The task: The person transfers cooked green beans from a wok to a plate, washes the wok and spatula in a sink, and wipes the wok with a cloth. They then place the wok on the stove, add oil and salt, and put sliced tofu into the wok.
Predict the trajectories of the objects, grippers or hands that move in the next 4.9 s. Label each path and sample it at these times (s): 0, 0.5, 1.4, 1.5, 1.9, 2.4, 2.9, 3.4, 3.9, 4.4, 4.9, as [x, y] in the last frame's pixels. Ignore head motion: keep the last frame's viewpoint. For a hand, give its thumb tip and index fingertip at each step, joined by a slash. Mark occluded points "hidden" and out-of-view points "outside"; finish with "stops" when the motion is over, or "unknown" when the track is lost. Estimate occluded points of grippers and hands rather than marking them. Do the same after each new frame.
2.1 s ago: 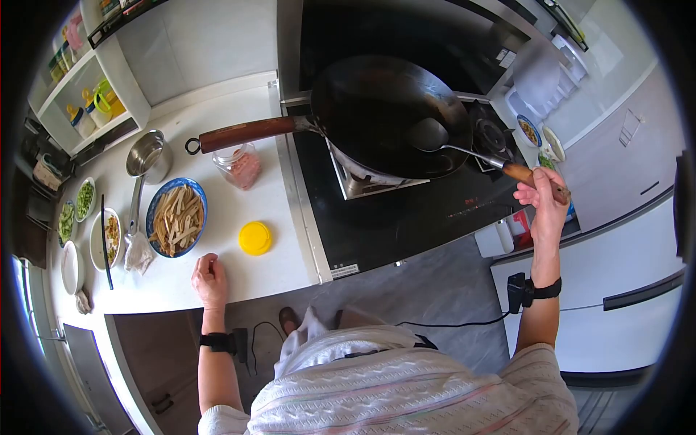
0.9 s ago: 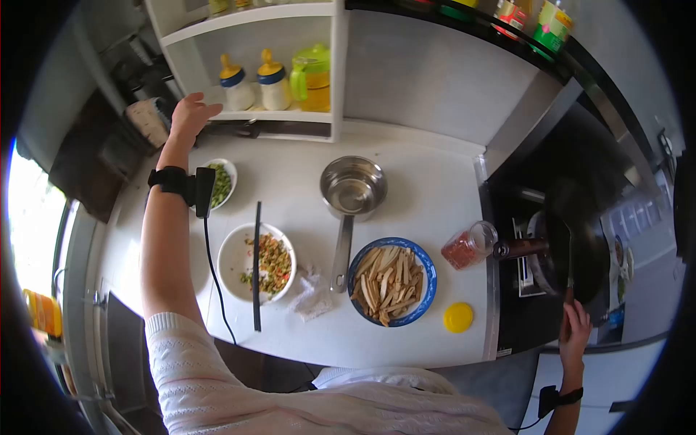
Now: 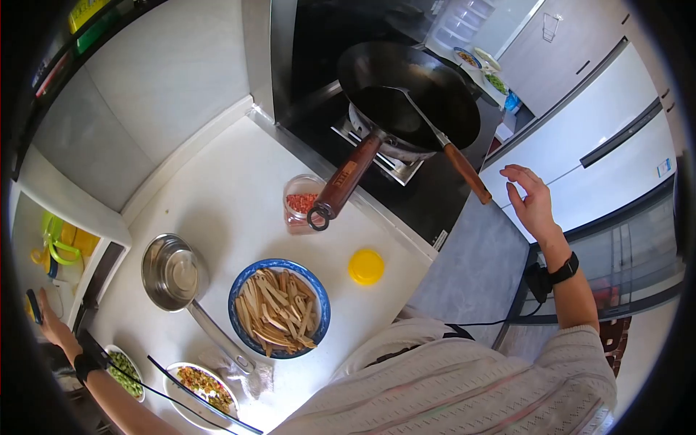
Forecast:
glass salt jar with blue rim: [46, 306] [242, 394] [508, 266] [509, 265] [508, 257] [503, 246] [493, 262] [488, 259] [478, 293] [304, 420] [50, 331]
yellow ring-top lid with white spoon: hidden [197, 387] [552, 241] [551, 242] [536, 222] [527, 191] [470, 87] [498, 92] [523, 279] outside hidden
left hand: [41, 292]/[39, 294] [256, 397]/[184, 373] [508, 284]/[502, 249] [506, 283]/[503, 248] [505, 275]/[499, 241] [506, 263]/[493, 230] [493, 278]/[476, 249] [490, 274]/[467, 247] [483, 307]/[459, 268] [331, 424]/[273, 378] [54, 318]/[51, 323]
right hand: [514, 185]/[506, 173] [520, 219]/[514, 214] [544, 238]/[543, 232] [543, 237]/[541, 234] [539, 203]/[533, 215] [537, 174]/[534, 184] [487, 82]/[486, 90] [525, 92]/[517, 100] [519, 265]/[516, 254] [349, 408]/[333, 396] [499, 184]/[490, 172]

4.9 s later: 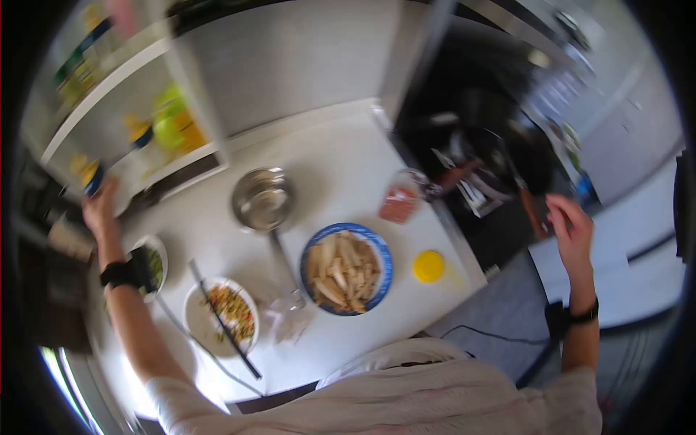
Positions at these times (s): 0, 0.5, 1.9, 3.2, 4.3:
metal spatula with wooden handle: [521, 183] [521, 183] [552, 169] [559, 175] [571, 160]
glass salt jar with blue rim: [100, 183] [116, 170] [124, 167] stops
yellow ring-top lid with white spoon: [84, 169] [98, 157] [105, 152] stops
blue-rimmed patterned dish: [346, 269] [346, 269] [346, 269] [346, 268] [519, 170]
sliced tofu strips: [343, 271] [343, 271] [343, 271] [342, 268] [522, 172]
left hand: [111, 179]/[101, 182] [124, 159]/[113, 166] [409, 353]/[395, 341] [345, 309]/[341, 291] [535, 188]/[523, 180]
right hand: [556, 212]/[551, 200] [530, 233]/[526, 203] [593, 177]/[587, 177] [594, 182]/[589, 179] [601, 161]/[595, 161]

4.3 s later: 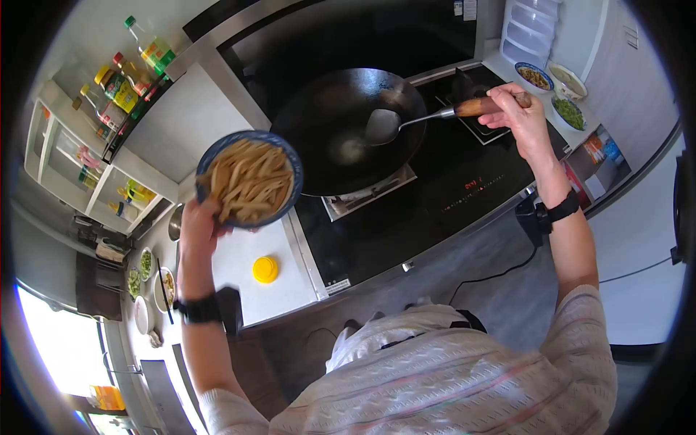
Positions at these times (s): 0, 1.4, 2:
metal spatula with wooden handle: [444, 113] [375, 158] [387, 176]
blue-rimmed patterned dish: [249, 179] [276, 131] [292, 99]
sliced tofu strips: [248, 181] [343, 154] [343, 154]
left hand: [216, 203]/[222, 195] [243, 142]/[247, 136] [254, 119]/[250, 97]
right hand: [495, 89]/[490, 95] [434, 197]/[411, 192] [269, 134]/[264, 126]

